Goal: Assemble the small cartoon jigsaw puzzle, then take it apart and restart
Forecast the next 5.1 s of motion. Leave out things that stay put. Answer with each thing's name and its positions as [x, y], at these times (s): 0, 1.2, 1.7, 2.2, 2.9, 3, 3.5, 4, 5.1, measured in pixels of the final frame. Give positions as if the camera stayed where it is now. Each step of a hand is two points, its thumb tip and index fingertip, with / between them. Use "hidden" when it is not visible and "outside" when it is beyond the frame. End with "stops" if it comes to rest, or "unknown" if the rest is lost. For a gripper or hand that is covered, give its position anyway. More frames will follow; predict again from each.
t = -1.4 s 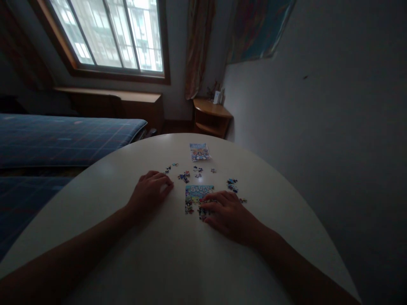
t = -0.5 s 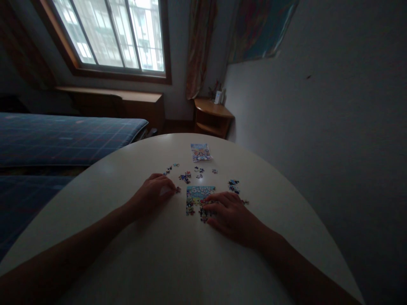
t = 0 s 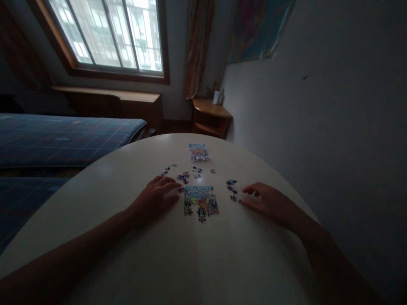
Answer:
multicolored jigsaw piece: [241, 201] [222, 214] [215, 222] [201, 210] [197, 205] [196, 205] [196, 206] hidden hidden
left hand: [176, 195]/[181, 187] [187, 224]/[201, 217] [184, 213]/[192, 213] [187, 208]/[192, 207] [191, 207]/[193, 204] [191, 208]/[194, 204] [191, 208]/[192, 206] [190, 210]/[192, 210] [187, 212]/[196, 208]
right hand: [242, 201]/[242, 194] [226, 215]/[223, 213] [224, 229]/[214, 227] [204, 212]/[205, 213] [204, 210]/[199, 203] [203, 212]/[199, 204] [202, 215]/[196, 208] [203, 217]/[196, 207] [235, 203]/[233, 201]

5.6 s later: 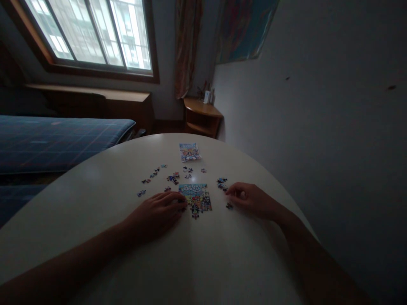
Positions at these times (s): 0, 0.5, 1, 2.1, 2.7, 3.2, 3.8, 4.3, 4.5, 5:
blue corner jigsaw piece: [170, 178] [170, 178] [170, 178] [170, 178] [170, 178] [170, 178] [169, 178] [167, 178] [169, 181] [180, 209]
pale blue jigsaw piece: [187, 176] [187, 176] [187, 176] [202, 177] hidden hidden hidden hidden hidden [201, 178]
blue edge jigsaw piece: hidden hidden hidden hidden [180, 178] [191, 178] hidden hidden hidden [190, 179]
left hand: [177, 213]/[187, 208] [178, 213]/[188, 207] [178, 214]/[188, 207] [179, 212]/[186, 209] [178, 215]/[185, 212] [174, 203]/[179, 202] [148, 181]/[152, 181] [148, 180]/[151, 177] stops
right hand: [231, 197]/[227, 197] [230, 191]/[224, 187] [223, 186]/[219, 181] [205, 178]/[205, 177] [181, 175]/[182, 175] [193, 176]/[192, 176] [170, 180]/[172, 176] [170, 180]/[167, 177] [171, 181]/[169, 181] [190, 208]/[181, 208]

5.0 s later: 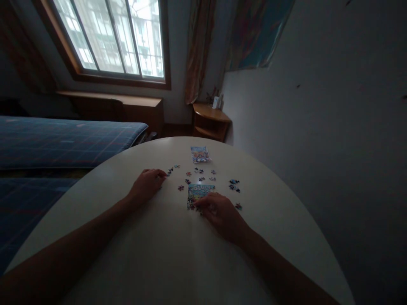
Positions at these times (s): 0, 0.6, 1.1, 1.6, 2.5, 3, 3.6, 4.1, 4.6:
blue corner jigsaw piece: [194, 205] [191, 222] stops
dark patterned jigsaw piece: hidden hidden hidden [167, 181] [176, 202] [176, 206] [194, 207] [194, 204] [213, 203]
left hand: [163, 177]/[165, 177] [163, 179]/[163, 180] [163, 179]/[162, 179] [165, 178]/[167, 179] [175, 201]/[173, 199] [173, 206]/[174, 206] [194, 207]/[191, 209] [193, 206]/[193, 211] [192, 215]/[198, 212]
right hand: [202, 206]/[194, 206] [193, 220]/[190, 216] [195, 219]/[190, 216] [195, 220]/[191, 216] [197, 219]/[193, 217] [197, 219]/[193, 218] [197, 210]/[195, 206] [201, 208]/[194, 204] [215, 204]/[210, 202]

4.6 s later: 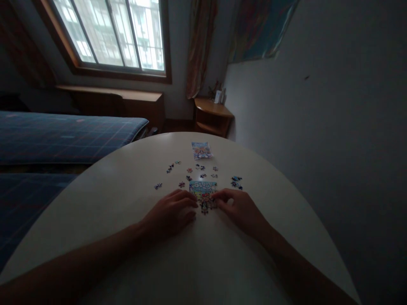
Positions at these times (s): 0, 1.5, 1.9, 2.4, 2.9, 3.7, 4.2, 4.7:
dark patterned jigsaw piece: [214, 201] [211, 208] [207, 204] [199, 203] [200, 203] [199, 204] stops
left hand: [193, 212]/[198, 210] [194, 233]/[207, 216] [195, 217]/[203, 209] [194, 204]/[196, 205] [194, 207]/[197, 206] [195, 205]/[197, 205] [195, 208]/[197, 208] [195, 211]/[198, 212]
right hand: [216, 201]/[211, 199] [216, 209]/[211, 209] [212, 206]/[207, 204] [204, 205]/[201, 204] [209, 209]/[204, 204] [206, 212]/[203, 207] stops

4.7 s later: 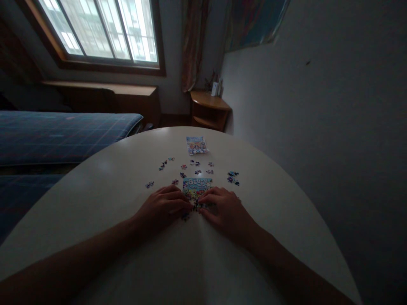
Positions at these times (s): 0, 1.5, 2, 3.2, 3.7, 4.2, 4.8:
dark blue-green jigsaw piece: hidden [235, 196] hidden [230, 190] stops
blue edge jigsaw piece: [198, 172] [198, 172] [198, 172] [198, 171] [199, 175] [195, 188] [192, 218]
left hand: [189, 209]/[192, 209] [180, 199]/[188, 190] [180, 198]/[187, 190] [185, 219]/[187, 181] [183, 214]/[189, 183] [183, 210]/[189, 183] [182, 216]/[191, 188]
right hand: [201, 210]/[198, 204] [235, 196]/[234, 192] [238, 199]/[238, 199] [200, 175]/[198, 170] [202, 177]/[201, 177] [199, 190]/[192, 186] [196, 219]/[191, 212]

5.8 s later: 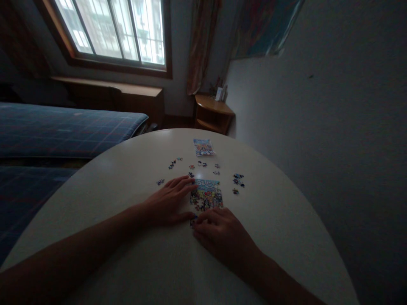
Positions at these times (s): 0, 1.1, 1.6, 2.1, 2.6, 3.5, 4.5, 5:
dark purple jigsaw piece: [191, 175] [191, 175] [191, 175] [191, 175] [190, 176] [183, 189] [178, 192] [178, 192]
orange-pink jigsaw piece: [191, 167] [191, 167] [191, 167] [191, 167] [191, 167] [191, 167] [195, 174] [196, 175]
left hand: [191, 215]/[199, 187] [188, 204]/[195, 185] [181, 188]/[182, 176] [182, 192]/[184, 174] [184, 193]/[193, 178] [182, 190]/[186, 190] [193, 171]/[190, 172] [197, 175]/[193, 175]
right hand: [195, 232]/[193, 233] [235, 196]/[235, 194] [237, 191]/[235, 189] [233, 188]/[229, 180] stops

